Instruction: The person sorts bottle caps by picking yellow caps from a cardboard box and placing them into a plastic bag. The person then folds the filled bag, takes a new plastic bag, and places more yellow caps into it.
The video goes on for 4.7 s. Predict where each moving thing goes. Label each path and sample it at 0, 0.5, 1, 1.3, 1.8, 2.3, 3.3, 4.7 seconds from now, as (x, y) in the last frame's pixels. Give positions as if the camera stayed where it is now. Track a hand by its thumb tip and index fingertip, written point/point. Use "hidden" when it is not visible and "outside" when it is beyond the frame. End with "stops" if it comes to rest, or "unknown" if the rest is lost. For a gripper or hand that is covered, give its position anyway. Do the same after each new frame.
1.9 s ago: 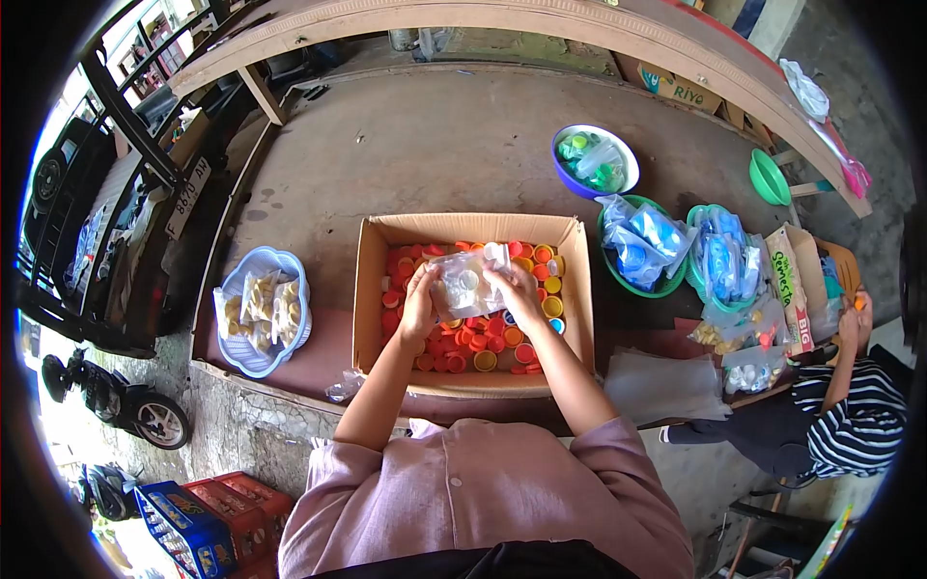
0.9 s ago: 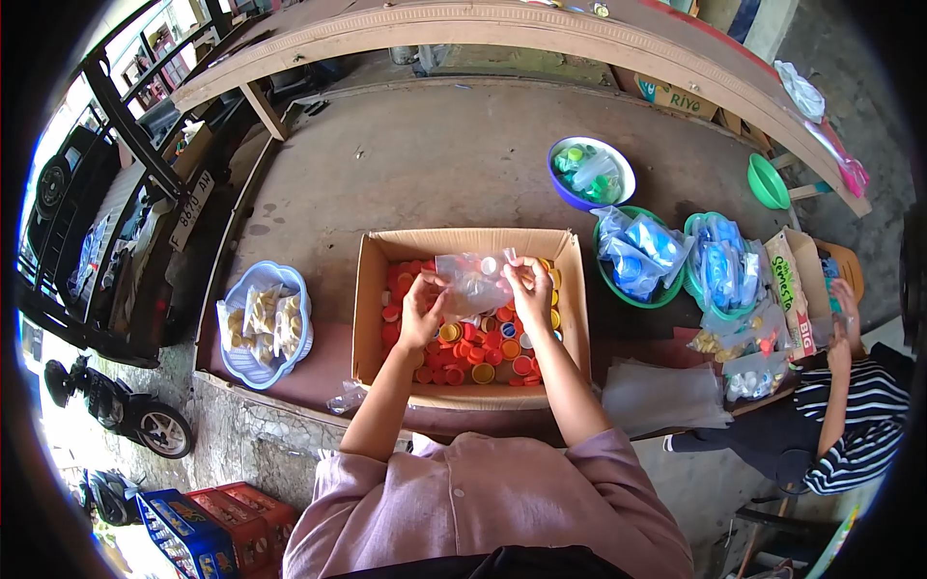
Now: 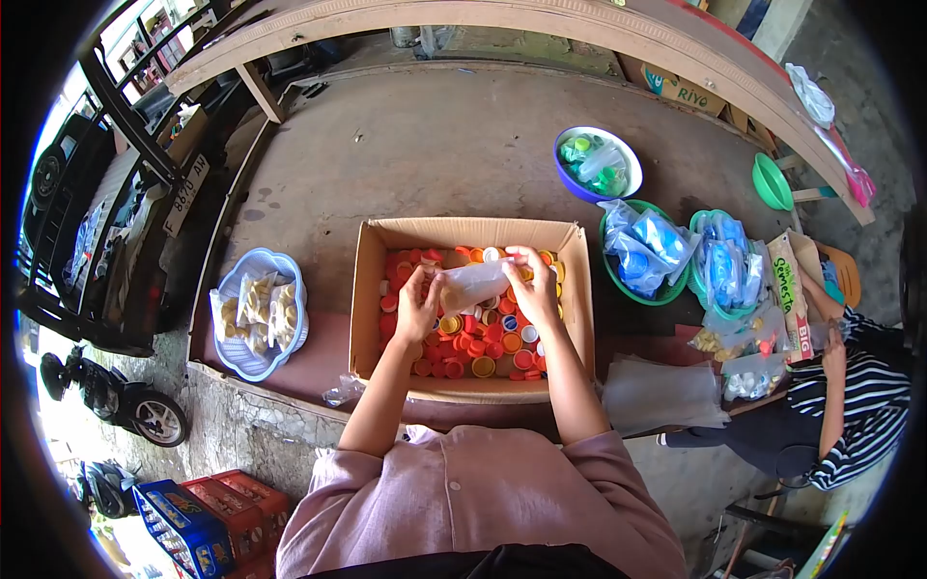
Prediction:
clear plastic bag filled with gold caps: (472, 287) (470, 284) (469, 284) (471, 285) (473, 283) (470, 279) (465, 262) (469, 269)
right hand: (508, 257)/(509, 252) (504, 262)/(504, 254) (504, 268)/(502, 252) (508, 265)/(503, 255) (508, 264)/(505, 256) (504, 264)/(504, 259) (494, 276)/(494, 265) (499, 283)/(500, 278)

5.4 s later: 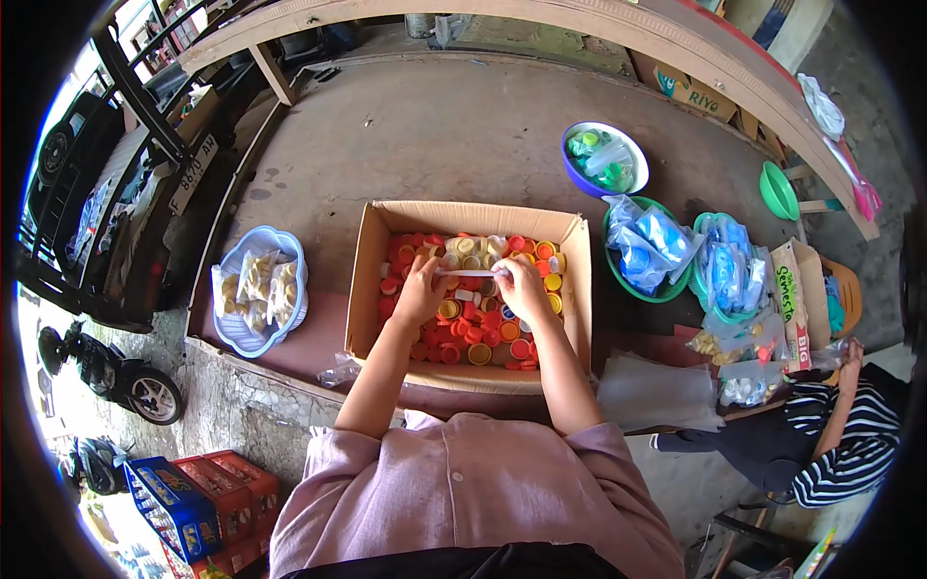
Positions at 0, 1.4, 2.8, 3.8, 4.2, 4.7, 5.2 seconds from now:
clear plastic bag filled with gold caps: (472, 258) (301, 279) (254, 296) stops
clear plastic bag: (656, 392) (656, 392) (656, 392) (638, 336) (497, 312) (425, 339) (409, 373)
left hand: (447, 271)/(445, 260) (268, 281)/(271, 282) (229, 295)/(214, 292) (430, 536)/(434, 487) (477, 395)/(468, 359) (384, 367)/(408, 364) (373, 361)/(387, 365)
right hand: (497, 272)/(498, 267) (516, 254)/(508, 246) (663, 363)/(677, 355) (627, 334)/(628, 314) (486, 369)/(472, 340) (440, 368)/(440, 349) (429, 360)/(428, 344)

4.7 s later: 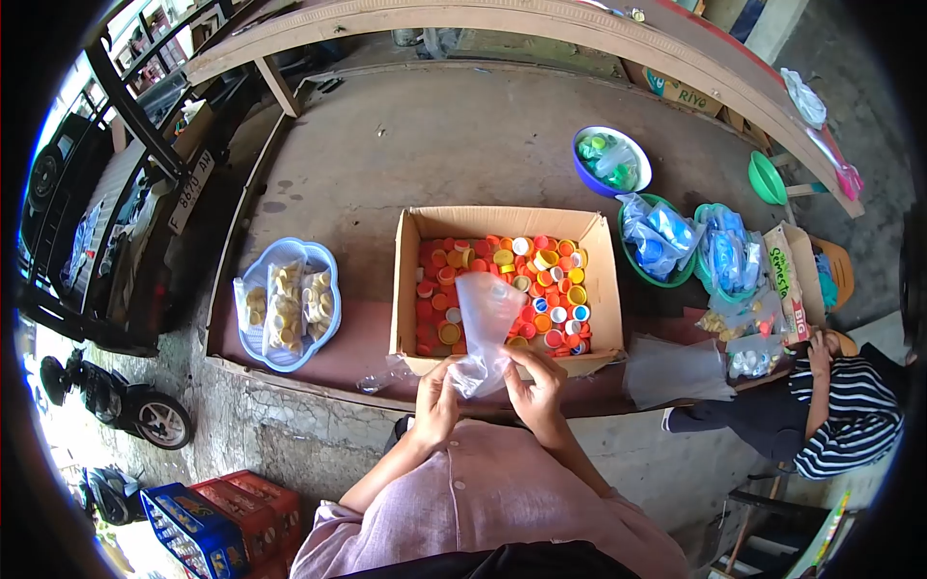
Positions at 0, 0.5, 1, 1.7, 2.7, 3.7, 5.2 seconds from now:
clear plastic bag: (484, 333) (466, 367) (457, 372) (464, 366) (532, 401) (507, 351) (479, 309)
left hand: (452, 362)/(472, 357) (432, 359)/(447, 361) (434, 369)/(450, 364) (424, 350)/(440, 366) (504, 419)/(506, 392) (509, 383)/(515, 364) (516, 349)/(507, 321)
right hand: (505, 356)/(506, 338) (490, 352)/(489, 337) (473, 361)/(479, 342) (494, 365)/(481, 351) (555, 391)/(544, 381) (519, 412)/(518, 395) (495, 358)/(490, 336)

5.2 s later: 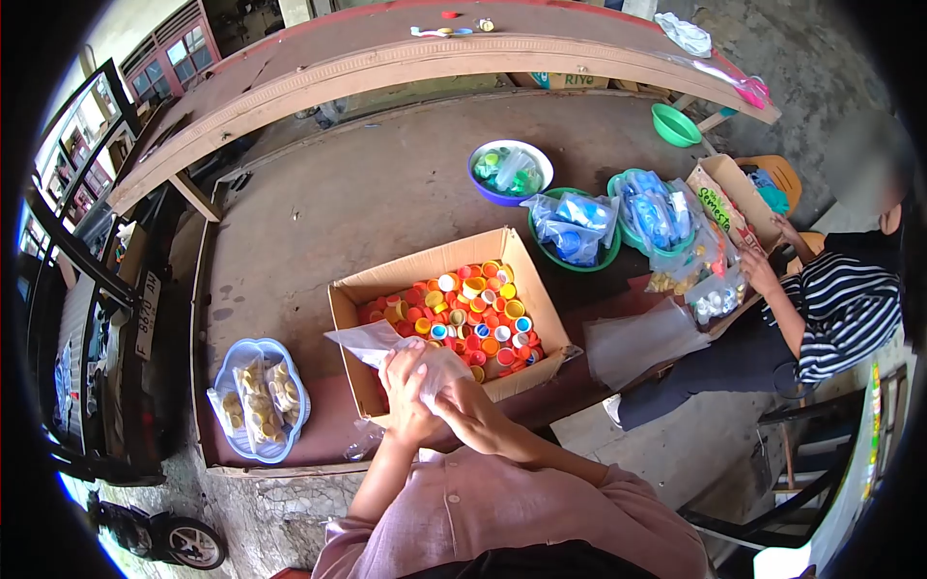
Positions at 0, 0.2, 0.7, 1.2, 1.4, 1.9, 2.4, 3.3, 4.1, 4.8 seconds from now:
clear plastic bag: (404, 358) (397, 360) (291, 380) (343, 389) (282, 404) (315, 384) (332, 368) (343, 396) (355, 386) (351, 394)
small yellow bottle cap: (433, 347) (433, 347) (433, 347) (433, 347) (433, 347) (433, 347) (427, 317) (343, 408) (351, 398) (350, 395)
left hand: (454, 381)/(426, 361) (433, 384)/(408, 366) (322, 367)/(278, 359) (372, 382)/(340, 371) (320, 388)/(277, 388) (352, 371)/(296, 374) (355, 373)/(306, 346) (369, 400)/(320, 370) (379, 396)/(335, 361) (383, 404)/(338, 367)
right hand: (427, 397)/(423, 378) (408, 393)/(406, 382) (485, 393)/(486, 378) (480, 366)/(481, 353) (473, 376)/(466, 365) (446, 348)/(442, 342) (428, 321)/(428, 317) (450, 349)/(443, 339) (456, 345)/(454, 345) (361, 390)/(366, 382)

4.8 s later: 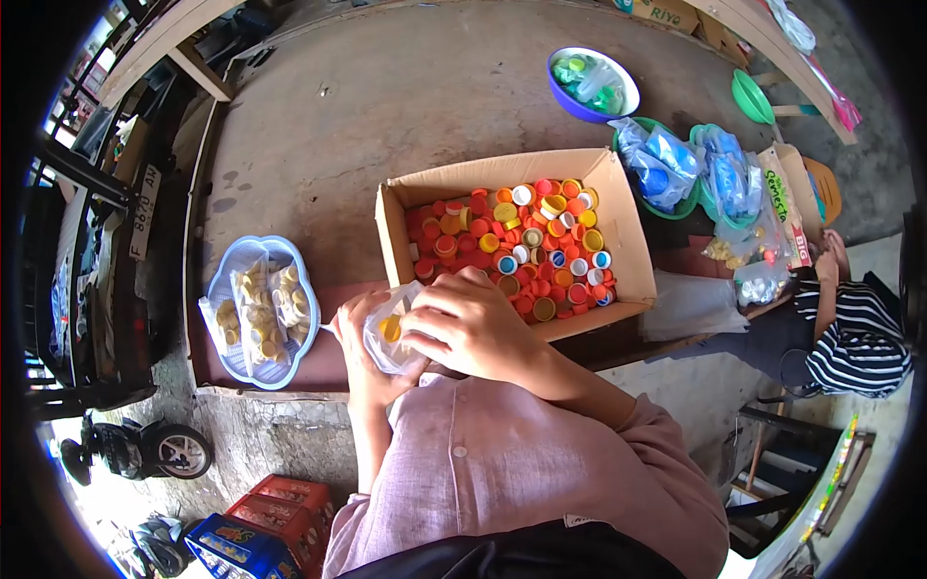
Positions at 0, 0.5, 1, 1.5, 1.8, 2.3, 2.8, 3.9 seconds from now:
clear plastic bag: (394, 330) (397, 322) (403, 317) (398, 315) (400, 316) (394, 324) (396, 316) (394, 311)
gold bottle cap: (533, 237) (533, 237) (533, 237) (531, 237) (540, 234) (398, 309) hidden hidden
gold bottle cap: (537, 256) (538, 255) (405, 311) hidden hidden hidden hidden hidden
yellow bottle cap: (552, 206) (552, 206) (552, 206) (552, 206) (552, 206) (552, 206) (551, 207) (391, 310)
left hand: (433, 343)/(381, 292) (428, 338)/(376, 287) (435, 336)/(390, 281) (428, 334)/(378, 281) (429, 333)/(382, 280) (428, 334)/(379, 283) (427, 330)/(379, 282) (422, 328)/(376, 281)
right hand: (414, 331)/(425, 321) (540, 253)/(551, 253) (432, 322)/(431, 308) (532, 231)/(538, 225) (541, 230)/(540, 217) (423, 291)/(415, 275) (550, 206)/(555, 202) (590, 195)/(587, 188)

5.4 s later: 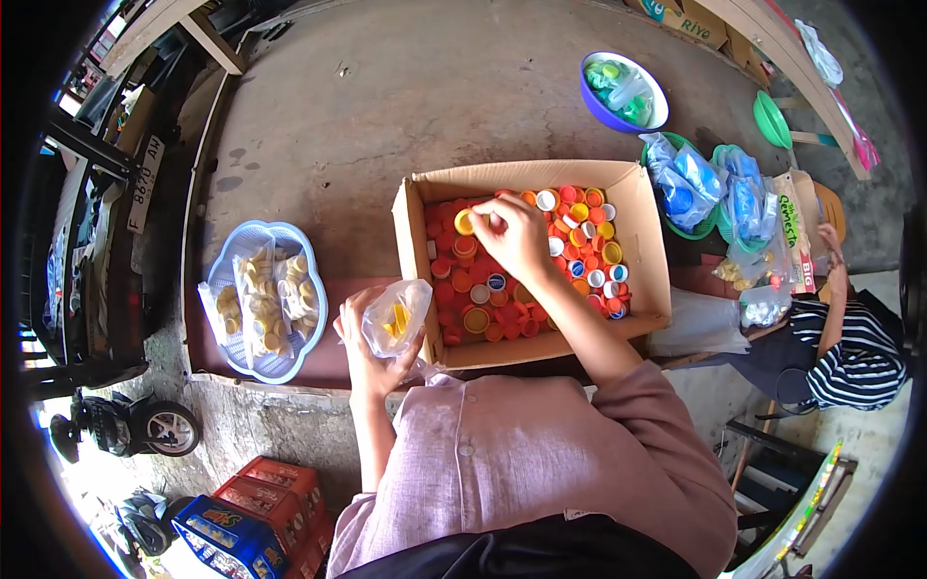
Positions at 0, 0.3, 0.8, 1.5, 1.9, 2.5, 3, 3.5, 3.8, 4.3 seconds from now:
yellow bottle cap: (466, 221) (405, 317) (403, 319) hidden hidden hidden hidden hidden hidden hidden
wide yellow bottle cap: (562, 319) (562, 319) (513, 322) (400, 327) (403, 319) hidden hidden hidden hidden hidden
wide yellow bottle cap: (475, 320) (475, 320) (475, 320) (474, 320) (474, 320) (407, 321) (402, 323) hidden hidden hidden
wide yellow bottle cap: (523, 292) (523, 292) (523, 292) (523, 292) (523, 292) (523, 292) (501, 290) (467, 286) (397, 328) (406, 318)
right hand: (474, 216)/(479, 216) (408, 316)/(413, 304) (551, 321)/(557, 309) (419, 323)/(419, 315) (473, 302)/(465, 289) (433, 308)/(433, 303) (514, 288)/(525, 285) (481, 292)/(486, 283) (415, 319)/(420, 311) (608, 251)/(610, 251)

